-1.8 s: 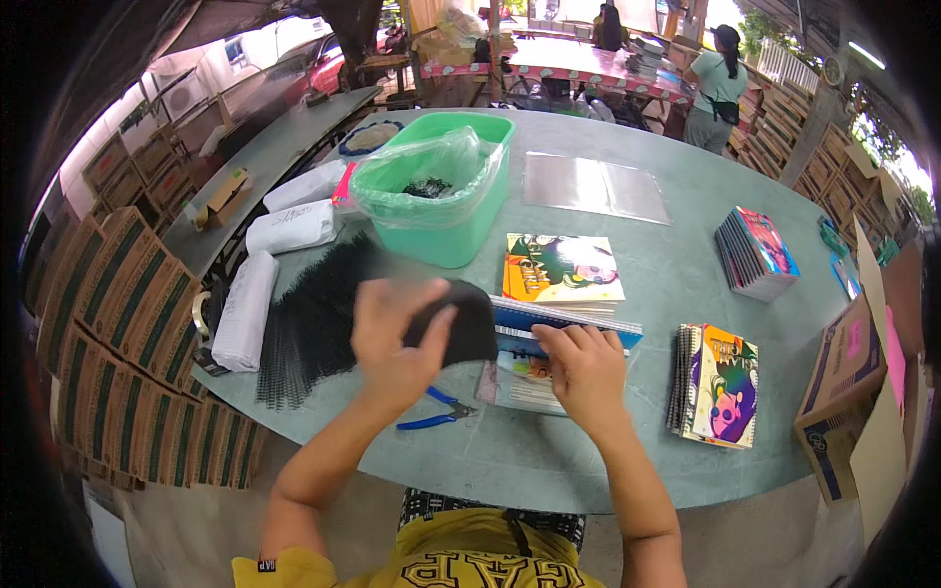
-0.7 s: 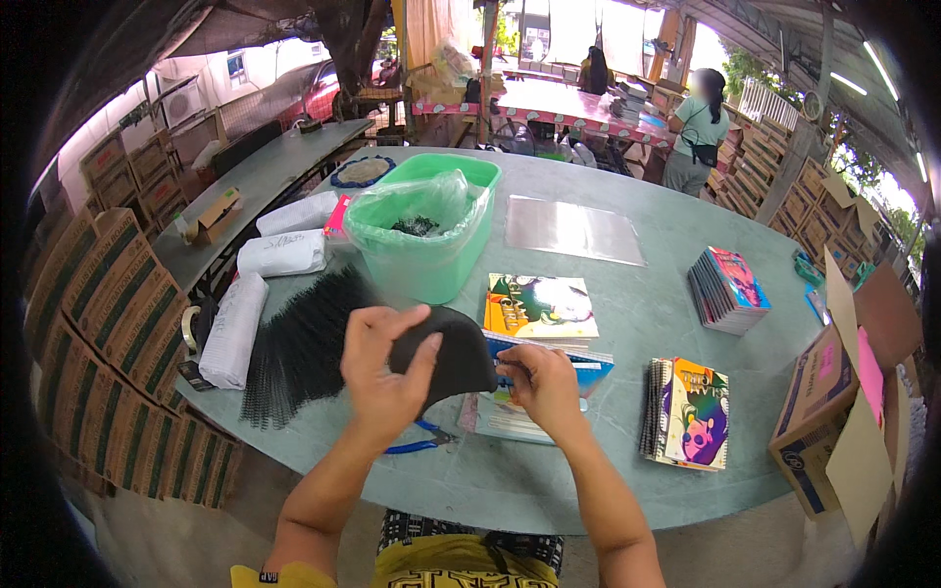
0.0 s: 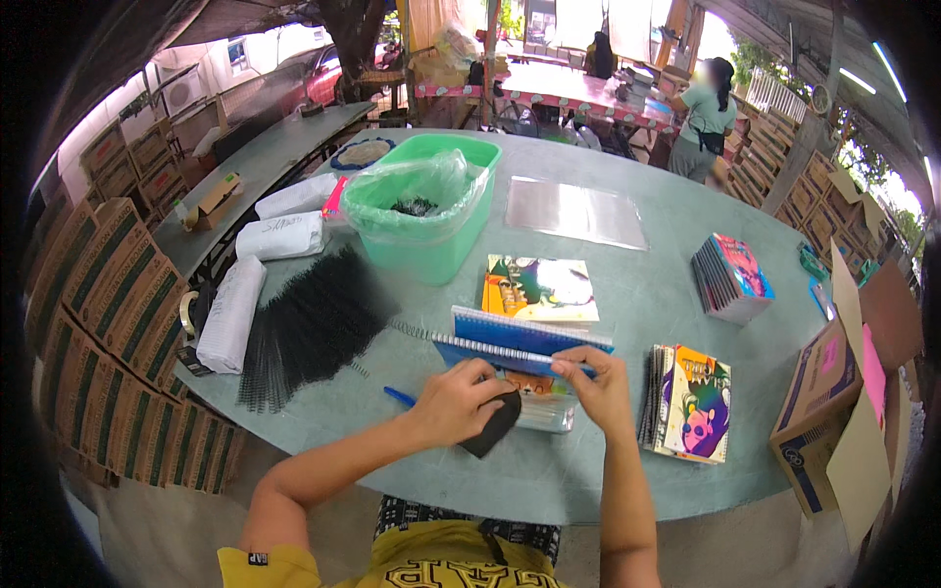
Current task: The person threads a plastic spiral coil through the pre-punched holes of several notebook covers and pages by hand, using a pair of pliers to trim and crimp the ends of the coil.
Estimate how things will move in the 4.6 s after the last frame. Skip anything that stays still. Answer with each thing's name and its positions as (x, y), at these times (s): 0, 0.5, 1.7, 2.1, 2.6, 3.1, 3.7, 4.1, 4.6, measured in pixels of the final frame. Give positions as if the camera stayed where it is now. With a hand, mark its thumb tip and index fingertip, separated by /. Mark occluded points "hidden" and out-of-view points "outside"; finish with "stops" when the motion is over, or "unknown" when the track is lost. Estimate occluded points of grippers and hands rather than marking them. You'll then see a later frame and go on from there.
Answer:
black rubber pad: (494, 422) (520, 403) (577, 383) (516, 473) stops
blue-handled pliers: (401, 398) (401, 398) (401, 398) (401, 398) (401, 398) (401, 398) (401, 398) (401, 398) (394, 428)
blue-backed illustrated notebook: (515, 363) (519, 350) (501, 354) (517, 368) (508, 361) (508, 362) (517, 362) (512, 356) (537, 353)
black plastic spiral coil: (485, 347) (498, 334) (480, 344) (501, 354) (496, 350) (500, 351) (512, 349) (512, 342) (540, 335)
left hand: (495, 391)/(505, 374) (518, 372)/(527, 356) (579, 370)/(592, 351) (570, 428)/(570, 408) (556, 384)/(557, 361) (570, 389)/(572, 371) (594, 387)/(593, 379) (602, 387)/(605, 368) (401, 444)/(415, 412)
right hand: (555, 367)/(557, 361) (567, 368)/(567, 360) (619, 365)/(595, 351) (581, 380)/(583, 367) (584, 381)/(588, 363) (583, 384)/(584, 377) (594, 381)/(596, 378) (597, 383)/(599, 373) (614, 362)/(618, 349)

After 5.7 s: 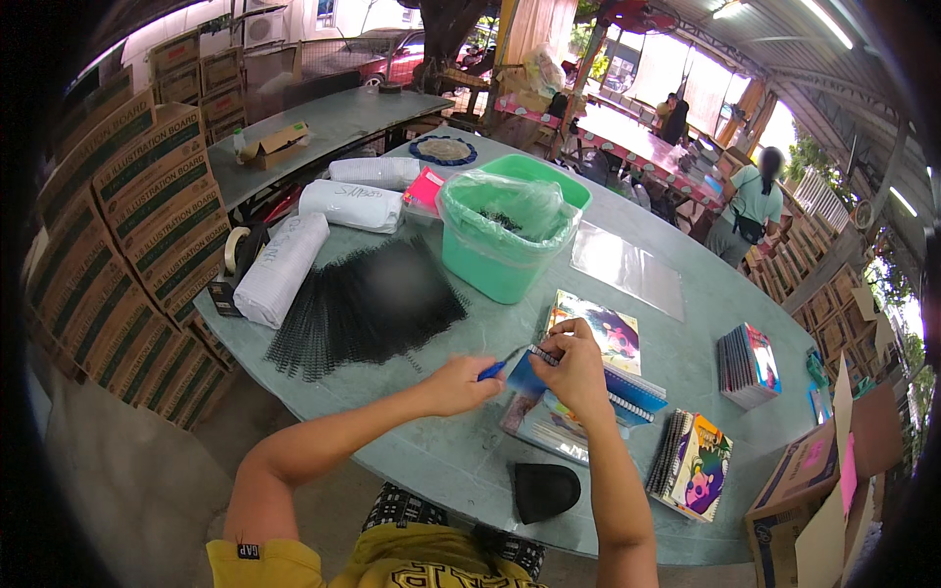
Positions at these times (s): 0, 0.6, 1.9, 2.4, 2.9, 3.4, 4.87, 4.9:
blue-handled pliers: (497, 369) (523, 335) (480, 402) (467, 416) stops
blue-backed illustrated notebook: (581, 394) (589, 418) (698, 465) stops
blue-backed illustrated notebook: (620, 385) (620, 385) (600, 391) (582, 393) (579, 396) (585, 395) (615, 402) (616, 403)
black plastic spiral coil: (591, 382) (591, 409) (671, 455) stops
black plastic spiral coil: hidden hidden hidden (285, 333) (304, 305) (312, 297) (480, 375) (480, 375)
left hand: (499, 383)/(496, 381) (520, 353)/(520, 345) (473, 420)/(463, 396) (324, 302)/(306, 305) (310, 297)/(299, 293) (316, 281)/(307, 278) (529, 369)/(520, 366) (529, 370)/(518, 367)
right hand: (537, 360)/(543, 350) (517, 380)/(518, 361) (667, 416)/(668, 401) (657, 390)/(647, 397) (649, 396)/(630, 405) (651, 397)/(639, 400) (535, 370)/(549, 362) (536, 370)/(549, 362)

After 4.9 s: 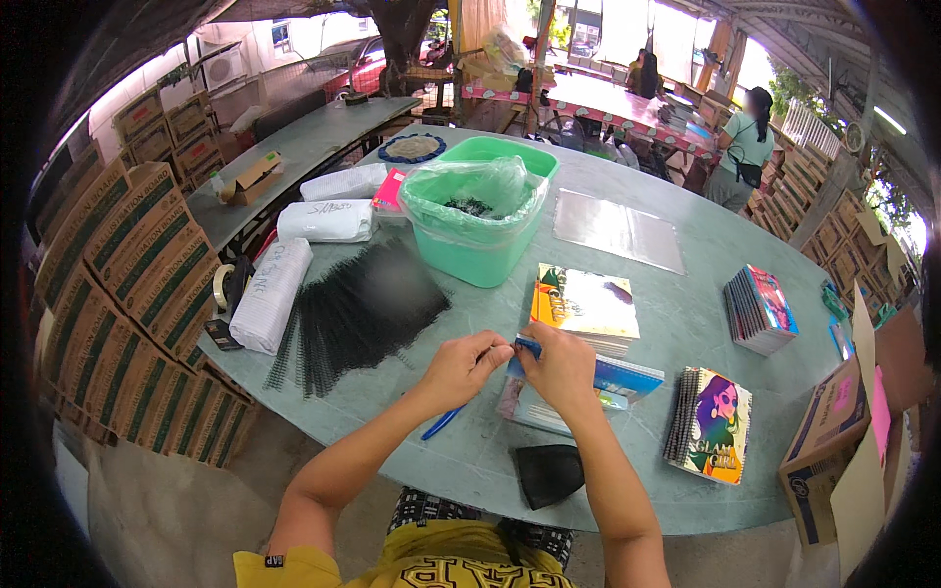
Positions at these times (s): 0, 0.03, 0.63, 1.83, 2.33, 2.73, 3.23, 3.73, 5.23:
black rubber pad: (548, 473) (548, 473) (548, 473) (505, 376) (527, 372) (551, 399) (544, 424) (568, 434) (557, 462)
blue-backed illustrated notebook: (600, 373) (600, 373) (591, 368) (558, 357) (560, 361) (581, 369) (570, 357) (573, 356) (561, 370)
black plastic spiral coil: (459, 365) (459, 365) (478, 337) (486, 322) (491, 332) (515, 342) (546, 332) (559, 336) (548, 353)
left hand: (507, 351)/(500, 350) (507, 352)/(499, 351) (499, 350)/(491, 350) (494, 363)/(504, 340) (514, 360)/(524, 339) (545, 380)/(562, 362) (557, 394)/(575, 375) (582, 412)/(597, 398) (544, 440)/(553, 410)
right hand: (516, 351)/(529, 340) (516, 351)/(528, 340) (518, 336)/(526, 325) (577, 355)/(585, 351) (579, 365)/(584, 360) (592, 370)/(595, 361) (621, 377)/(617, 367) (647, 372)/(616, 363) (630, 388)/(636, 374)

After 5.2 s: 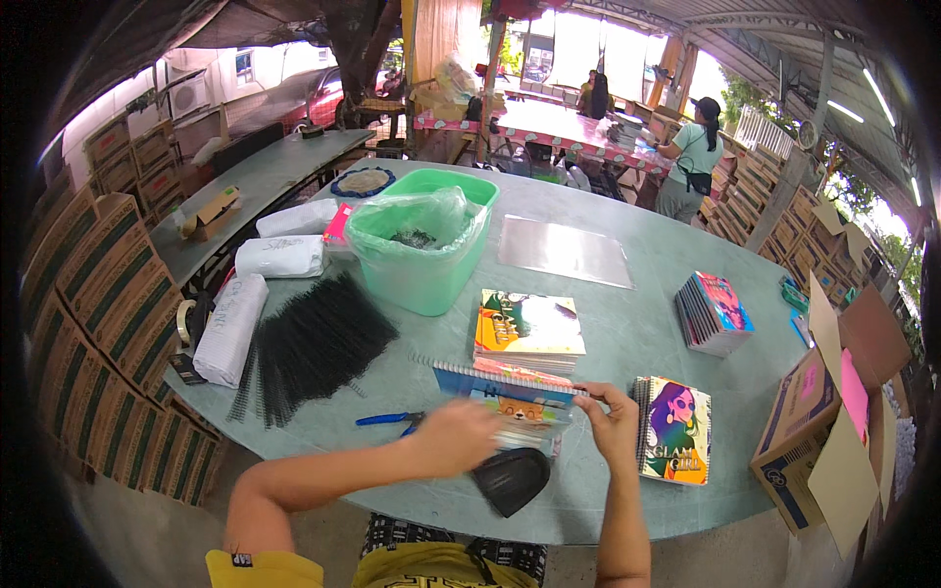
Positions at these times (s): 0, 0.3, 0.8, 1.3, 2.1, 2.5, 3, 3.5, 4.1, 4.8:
blue-handled pliers: (397, 422) (391, 431) (407, 381) (400, 389) (381, 413) (410, 415) (414, 425) (402, 419) (354, 413) (354, 413)
blue-backed illustrated notebook: (503, 390) (496, 380) (514, 382) (526, 389) (564, 343) (677, 434) stops
blue-backed illustrated notebook: hidden hidden hidden hidden hidden (529, 324) (529, 324) (533, 326) (551, 271) (524, 376)
bunch of unbound notebooks: hidden hidden hidden hidden hidden hidden hidden (533, 333) (558, 281) (518, 357)
black plastic spiral coil: (493, 375) (476, 361) (488, 354) (514, 368) (600, 307) (642, 429) stops
left hand: (493, 458)/(499, 428) (382, 452)/(388, 422) (434, 395)/(440, 386) (432, 383)/(456, 394) (384, 432)/(381, 414) (400, 433)/(400, 409) (411, 446)/(405, 418) (407, 449)/(400, 418) (469, 367)/(457, 341) (469, 396)/(452, 354)
right hand: (575, 401)/(579, 387) (532, 373)/(539, 346) (456, 358)/(436, 344) (453, 358)/(464, 347) (602, 344)/(614, 335) (720, 449)/(707, 430) (580, 362)/(571, 345) (496, 368)/(480, 351) (626, 270)/(637, 243) (594, 395)/(618, 355)

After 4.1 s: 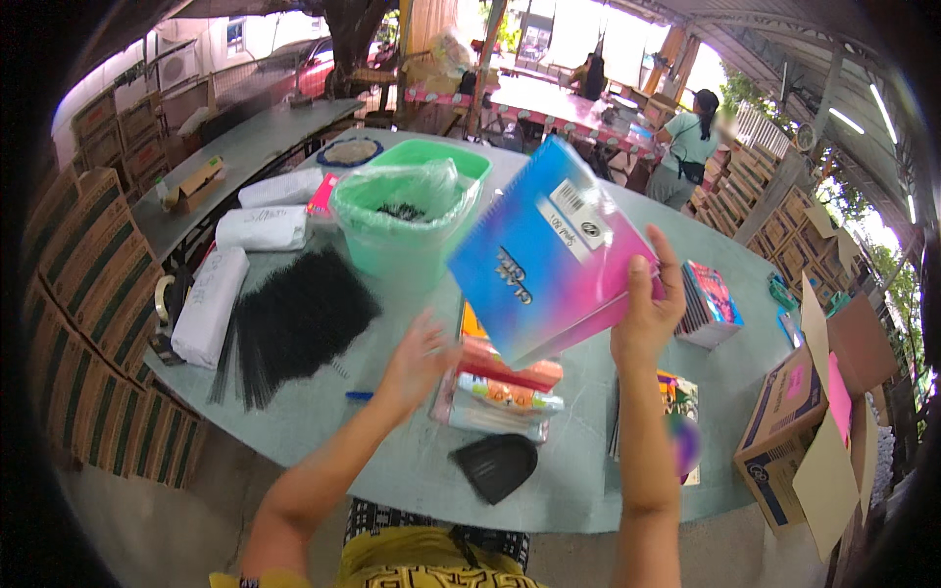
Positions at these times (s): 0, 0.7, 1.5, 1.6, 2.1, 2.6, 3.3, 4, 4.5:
blue-backed illustrated notebook: (551, 253) (516, 360) (527, 381) (523, 375) (531, 373) stops
bunch of unbound notebooks: (562, 265) (508, 344) (527, 346) stops
black plastic spiral coil: hidden hidden (291, 344) (353, 363) (392, 370) (390, 367) (390, 356) (394, 346) (382, 340)
left hand: (461, 350)/(448, 322) (458, 379)/(442, 334) (311, 317)/(318, 320) (372, 344)/(381, 328) (437, 357)/(433, 351) (438, 352)/(434, 337) (438, 359)/(433, 356) (443, 354)/(442, 337) (436, 351)/(437, 336)
right hand: (633, 258)/(645, 230) (587, 383)/(615, 344) (482, 386)/(477, 366) (463, 359)/(473, 354) (458, 355)/(462, 340) (462, 356)/(463, 343) (462, 356)/(465, 338) (474, 361)/(465, 345) (465, 357)/(464, 341)

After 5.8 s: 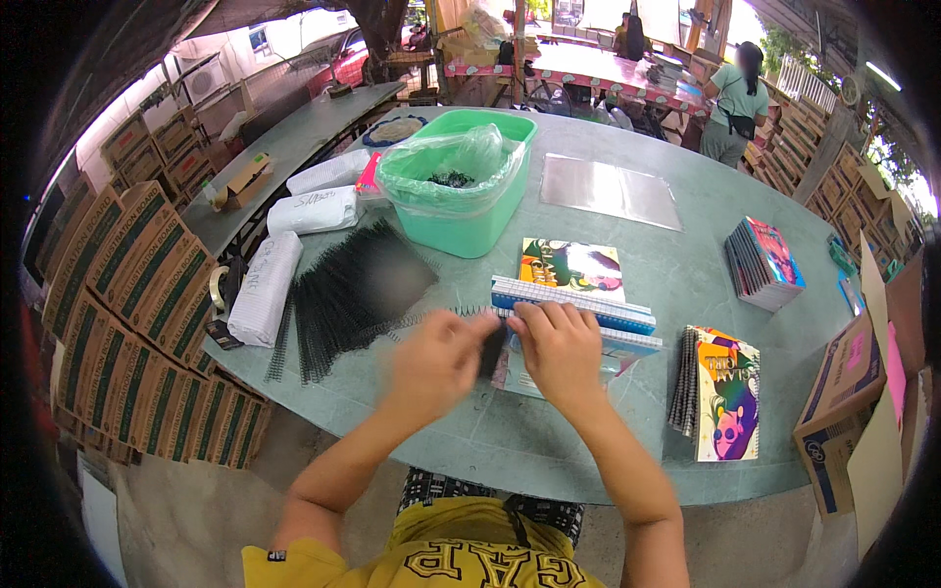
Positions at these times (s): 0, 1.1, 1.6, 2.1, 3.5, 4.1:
black rubber pad: (491, 347) (515, 423) (493, 427) (493, 427) (505, 327) (489, 427)
blue-handled pliers: (438, 378) (438, 378) (444, 386) (487, 327) (398, 362) (398, 362)
black plastic spiral coil: (459, 313) (459, 300) (458, 303) (460, 294) (467, 317) (447, 311)
left hand: (476, 347)/(490, 321) (519, 402)/(520, 380) (429, 399)/(444, 373) (471, 352)/(459, 321) (485, 335)/(499, 308) (491, 411)/(501, 388)
right hand: (514, 327)/(524, 311) (563, 326)/(565, 314) (517, 316)/(524, 302) (518, 316)/(528, 303) (572, 336)/(576, 326) (520, 324)/(535, 309)

